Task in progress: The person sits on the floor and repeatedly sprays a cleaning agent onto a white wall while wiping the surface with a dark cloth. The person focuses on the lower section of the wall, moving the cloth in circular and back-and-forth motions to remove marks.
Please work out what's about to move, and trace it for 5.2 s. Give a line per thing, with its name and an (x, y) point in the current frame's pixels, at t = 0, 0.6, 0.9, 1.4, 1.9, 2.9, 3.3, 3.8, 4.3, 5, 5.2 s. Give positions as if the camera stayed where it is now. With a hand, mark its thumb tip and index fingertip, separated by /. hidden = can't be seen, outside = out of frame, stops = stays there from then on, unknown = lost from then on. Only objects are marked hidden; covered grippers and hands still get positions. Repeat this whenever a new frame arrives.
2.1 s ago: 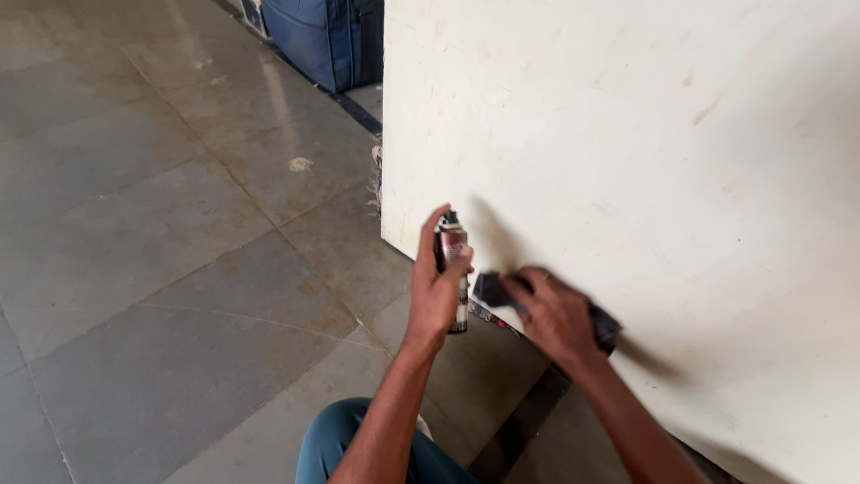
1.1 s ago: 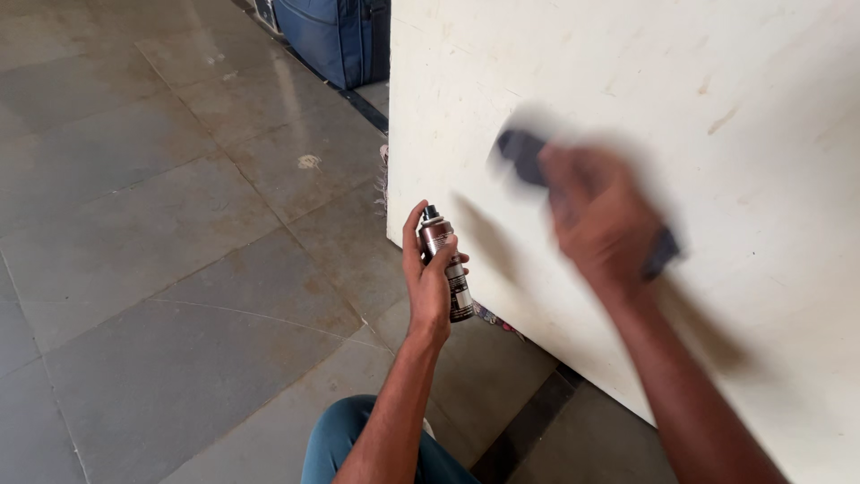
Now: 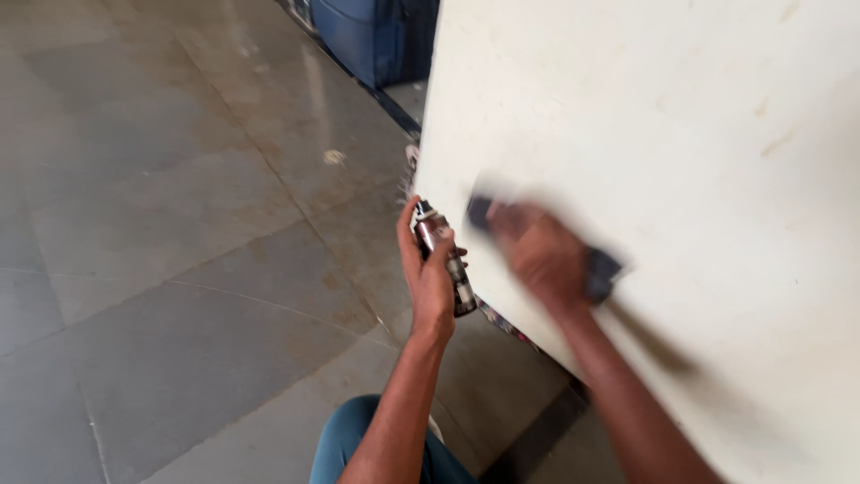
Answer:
maroon spray can: (445, 261) (403, 245) (384, 230) (451, 239) (480, 252) (449, 227) (501, 199) (588, 152) (665, 205) (702, 236) (697, 233)
dark grey cloth: (543, 245) (612, 132) (537, 250) (629, 235) outside (771, 151) outside outside (845, 241) outside outside
left hand: (450, 235)/(419, 199) (412, 224)/(369, 190) (400, 221)/(358, 186) (463, 215)/(433, 176) (497, 232)/(474, 189) (457, 201)/(424, 162) (510, 177)/(476, 127) (614, 141)/(582, 77) (690, 208)/(677, 143) (725, 243)/(724, 178) (721, 239)/(721, 172)
right hand: (499, 225)/(508, 219) (586, 145)/(593, 97) (513, 233)/(484, 214) (595, 201)/(604, 176) outside (730, 131)/(721, 75) outside outside (803, 238)/(765, 204) outside outside

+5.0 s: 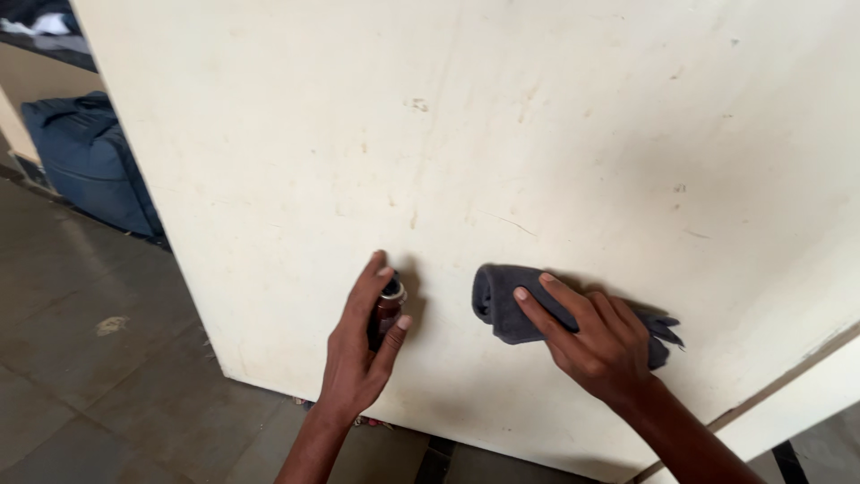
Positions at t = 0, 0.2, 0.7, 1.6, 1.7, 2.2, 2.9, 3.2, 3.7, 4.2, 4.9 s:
maroon spray can: (387, 317) (382, 316) (375, 318) (406, 325) (414, 329) (401, 310) (410, 326) (391, 332) (358, 320) (264, 297) (222, 315)
dark grey cloth: (567, 313) (648, 262) (607, 291) (633, 315) (603, 341) (705, 294) (675, 283) (695, 266) (608, 298) (497, 293) (458, 313)
left hand: (405, 316)/(385, 266) (401, 314)/(379, 263) (395, 315)/(371, 263) (425, 326)/(392, 271) (432, 330)/(399, 272) (412, 312)/(374, 255) (424, 321)/(395, 263) (400, 316)/(375, 260) (369, 306)/(342, 249) (273, 285)/(233, 242) (241, 292)/(183, 239)
right hand: (552, 306)/(527, 288) (641, 276)/(618, 228) (593, 300)/(572, 251) (630, 325)/(627, 276) (594, 345)/(581, 307) (691, 302)/(720, 253) (653, 304)/(670, 245) (678, 275)/(699, 219) (592, 311)/(583, 258) (488, 303)/(470, 268) (452, 325)/(421, 294)

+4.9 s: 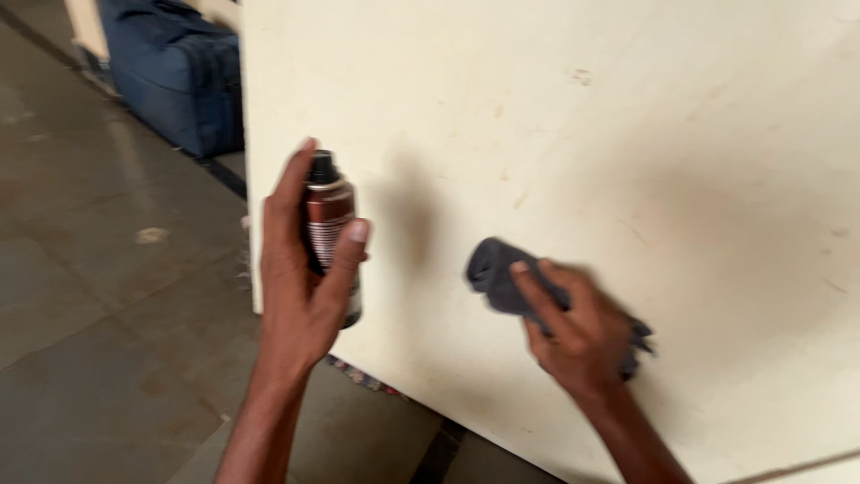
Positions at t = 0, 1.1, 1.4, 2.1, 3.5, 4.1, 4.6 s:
maroon spray can: (333, 242) (352, 260) (347, 254) (339, 261) (303, 265) (376, 274) (468, 301)
dark grey cloth: (551, 298) (635, 210) (610, 268) (639, 258) (422, 267) (685, 245) (703, 281)
left hand: (359, 221)/(307, 145) (380, 238)/(349, 175) (374, 233)/(344, 172) (370, 231)/(334, 169) (325, 235)/(293, 185) (400, 253)/(375, 204) (498, 295)/(485, 239)
right hand: (535, 310)/(519, 268) (630, 214)/(658, 162) (603, 274)/(602, 215) (634, 261)/(644, 208) (389, 255)/(360, 231) (664, 257)/(679, 201) (654, 284)/(666, 257)

